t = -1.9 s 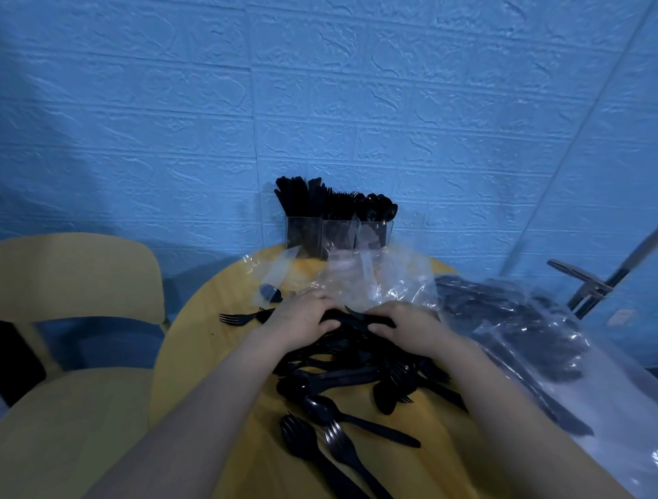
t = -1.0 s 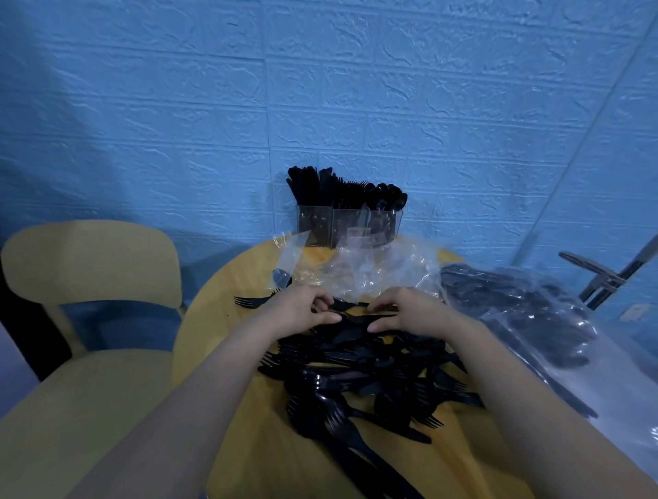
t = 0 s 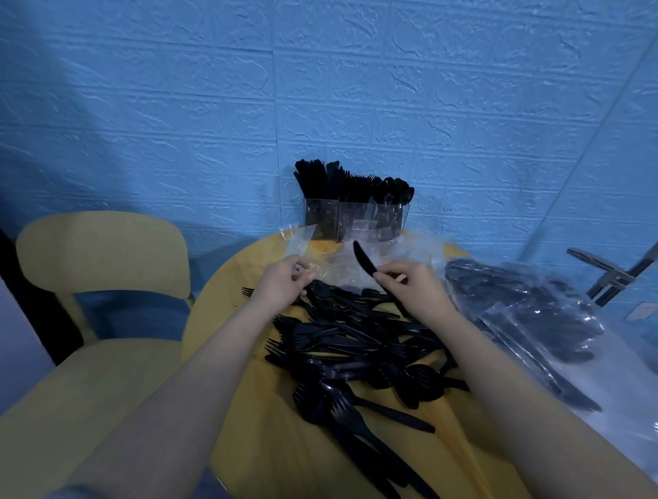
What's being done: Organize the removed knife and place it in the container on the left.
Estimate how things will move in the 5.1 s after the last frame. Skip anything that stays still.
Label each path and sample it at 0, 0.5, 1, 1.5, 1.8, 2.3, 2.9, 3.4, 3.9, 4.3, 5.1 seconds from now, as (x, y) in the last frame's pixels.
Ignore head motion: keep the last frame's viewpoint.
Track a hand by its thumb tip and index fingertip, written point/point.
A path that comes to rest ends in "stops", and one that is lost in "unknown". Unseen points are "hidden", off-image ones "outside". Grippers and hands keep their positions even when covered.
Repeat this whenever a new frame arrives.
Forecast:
black plastic knife: (378, 277) (340, 262) (246, 290) (242, 298) (242, 297) (243, 295) (253, 293) (245, 295) (244, 296) (245, 296) (250, 294)
black plastic knife: hidden hidden hidden hidden hidden (332, 265) (261, 288) hidden hidden hidden hidden
pile of black plastic cutlery: (358, 345) (358, 345) (355, 352) (349, 346) (345, 346) (336, 351) (336, 351) (342, 355) (346, 347) (343, 346) (365, 348)
left hand: (313, 272)/(311, 270) (333, 271)/(350, 265) (254, 302)/(260, 296) (250, 308)/(254, 299) (252, 307)/(257, 298) (251, 307)/(256, 297) (249, 300)/(266, 291) (248, 305)/(254, 288) (247, 305)/(254, 289) (247, 306)/(255, 289) (254, 305)/(261, 290)
right hand: (376, 273)/(371, 271) (341, 251)/(343, 249) (306, 330)/(304, 306) (307, 316)/(310, 296) (310, 300)/(315, 284) (329, 242)/(326, 239) (263, 266)/(262, 266) (312, 352)/(318, 328) (315, 282)/(328, 286) (306, 297)/(305, 280) (297, 295)/(296, 284)

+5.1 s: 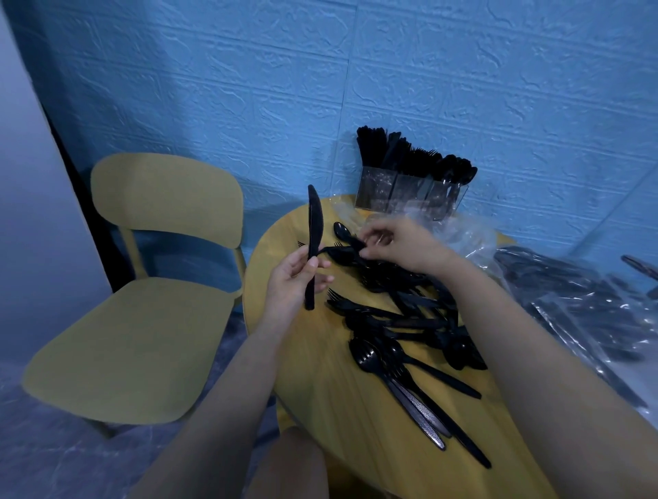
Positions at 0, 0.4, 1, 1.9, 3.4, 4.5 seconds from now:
black plastic knife: (314, 247) (361, 235) (423, 253) (370, 253) (376, 262) (374, 257)
black plastic knife: (370, 252) (377, 241) (430, 251) hidden hidden hidden
pile of black plastic cutlery: (401, 309) (401, 309) (401, 309) (431, 319) (422, 320) (434, 333)
left hand: (316, 258)/(324, 245) (358, 261)/(367, 242) (418, 264)/(435, 256) (369, 267)/(383, 253) (378, 275)/(390, 258) (378, 269)/(390, 252)
right hand: (359, 254)/(358, 244) (385, 220)/(386, 217) (441, 222)/(454, 221) (434, 267)/(429, 268) (466, 306)/(469, 283) (458, 278)/(458, 277)

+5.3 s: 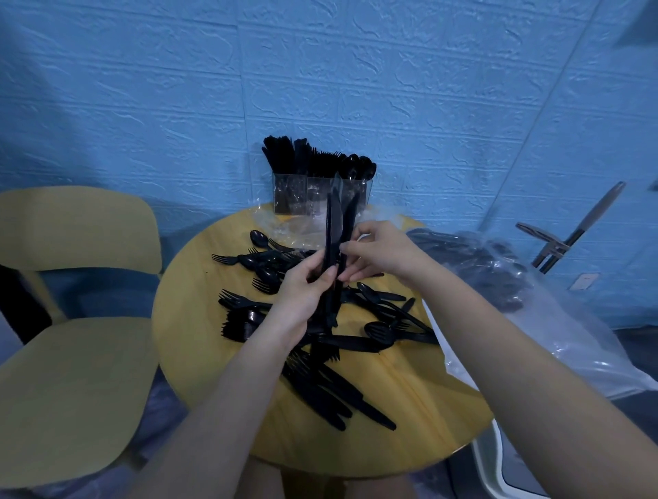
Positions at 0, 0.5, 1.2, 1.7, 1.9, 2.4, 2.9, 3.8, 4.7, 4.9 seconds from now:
black plastic knife: (332, 257) (330, 262) (254, 254) (234, 252) (227, 251) (211, 248) (215, 249) (217, 253) (210, 246) (215, 243)
black plastic knife: (347, 242) (338, 257) hidden hidden hidden hidden hidden hidden hidden hidden
pile of black plastic cutlery: (329, 319) (329, 319) (321, 311) (321, 311) (317, 311) (310, 308) (320, 307) (315, 311) (310, 308) (310, 308)
left hand: (336, 265)/(341, 239) (329, 268)/(339, 249) (254, 263)/(264, 248) (237, 258)/(244, 243) (228, 256)/(236, 242) (212, 253)/(222, 241) (216, 253)/(225, 239) (218, 257)/(223, 244) (211, 250)/(218, 238) (217, 247)/(223, 234)
right hand: (340, 246)/(346, 247) (328, 249)/(339, 257) (323, 283)/(324, 272) (347, 271)/(348, 259) (303, 274)/(303, 263) (307, 260)/(305, 254) (337, 265)/(336, 260) (299, 282)/(306, 253) (306, 266)/(305, 245) (301, 278)/(296, 272)

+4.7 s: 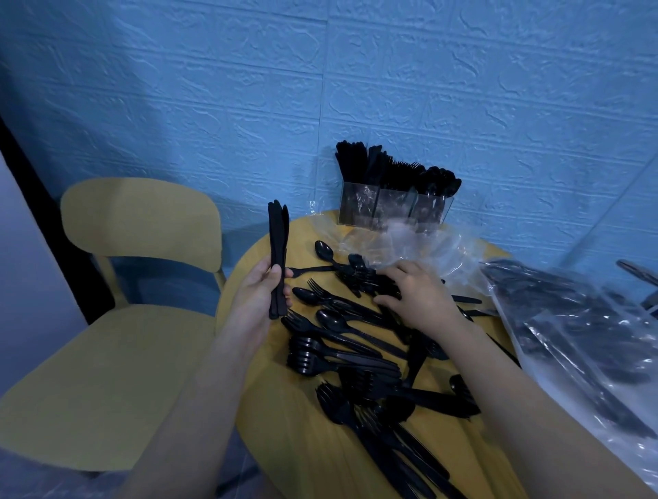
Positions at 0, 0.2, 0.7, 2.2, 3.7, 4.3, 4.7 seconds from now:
black plastic knife: (278, 260) (284, 257) (298, 250) (408, 134) hidden hidden hidden
pile of black plastic cutlery: (378, 342) (378, 343) (372, 345) (373, 329) stops
left hand: (279, 266)/(286, 251) (286, 263)/(292, 247) (300, 258)/(304, 244) (339, 189)/(351, 175) (345, 184)/(347, 187) (350, 190)/(350, 176) (346, 245)/(350, 246)
right hand: (376, 292)/(375, 266) (370, 306)/(364, 296) (375, 301)/(377, 281) (400, 126)/(408, 129) (348, 155)/(347, 137) (370, 166)/(369, 148) (398, 239)/(394, 232)

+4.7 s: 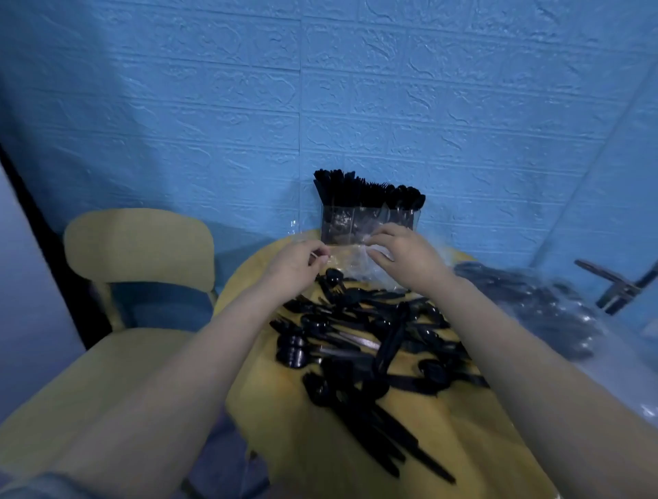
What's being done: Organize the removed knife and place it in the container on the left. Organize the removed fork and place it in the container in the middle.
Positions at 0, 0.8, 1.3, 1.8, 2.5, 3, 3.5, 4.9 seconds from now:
black plastic fork: hidden hidden hidden hidden hidden (313, 363) (316, 366) (345, 348)
black plastic fork: hidden hidden hidden hidden hidden (390, 300) (384, 304) (395, 353)
pile of black plastic cutlery: (365, 340) (362, 324) (363, 315) (371, 321) (364, 336) (367, 349) stops
left hand: (324, 256)/(328, 257) (318, 378)/(310, 354) (314, 354)/(311, 334) (327, 325)/(330, 318) (328, 308)/(329, 309) (331, 308)/(332, 312) (332, 313)/(333, 318) (348, 351)/(366, 347)
right hand: (368, 247)/(365, 242) (363, 411)/(367, 385) (373, 373)/(374, 352) (388, 361)/(387, 342) (396, 332)/(394, 325) (366, 299)/(365, 300) (349, 309)/(357, 309) (388, 315)/(376, 326)

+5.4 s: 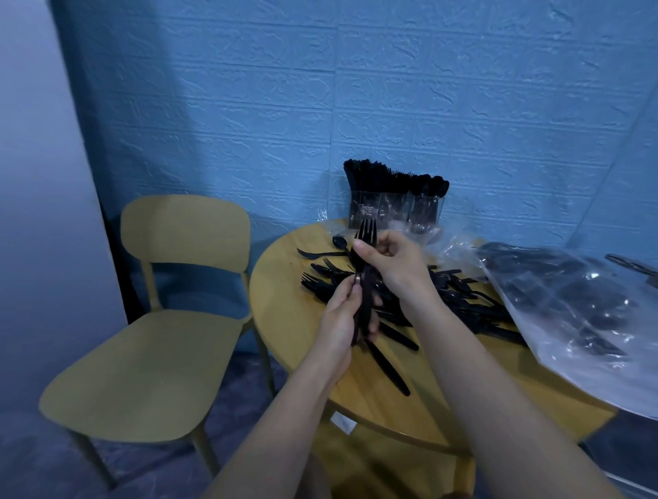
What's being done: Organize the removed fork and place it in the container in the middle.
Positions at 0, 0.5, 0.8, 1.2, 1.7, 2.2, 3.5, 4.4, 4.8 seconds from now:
black plastic fork: (358, 288) (294, 267) (297, 270) stops
black plastic fork: hidden hidden (366, 328) (367, 336) (351, 282) (301, 265) hidden hidden hidden
black plastic fork: hidden hidden hidden hidden hidden hidden hidden (340, 273) (331, 235)
left hand: (361, 283)/(377, 281) (297, 263)/(312, 261) (299, 267)/(313, 265) (299, 266)/(313, 264) (298, 267)/(314, 263) (297, 264)/(315, 261) (302, 261)/(319, 264) (288, 258)/(305, 266) (294, 260)/(311, 270)
right hand: (353, 238)/(365, 246) (321, 290)/(318, 277) (326, 291)/(326, 286) (339, 304)/(342, 292) (341, 243)/(343, 243) (306, 235)/(313, 226) (304, 227)/(310, 222) (315, 265)/(314, 260) (330, 204)/(336, 200)

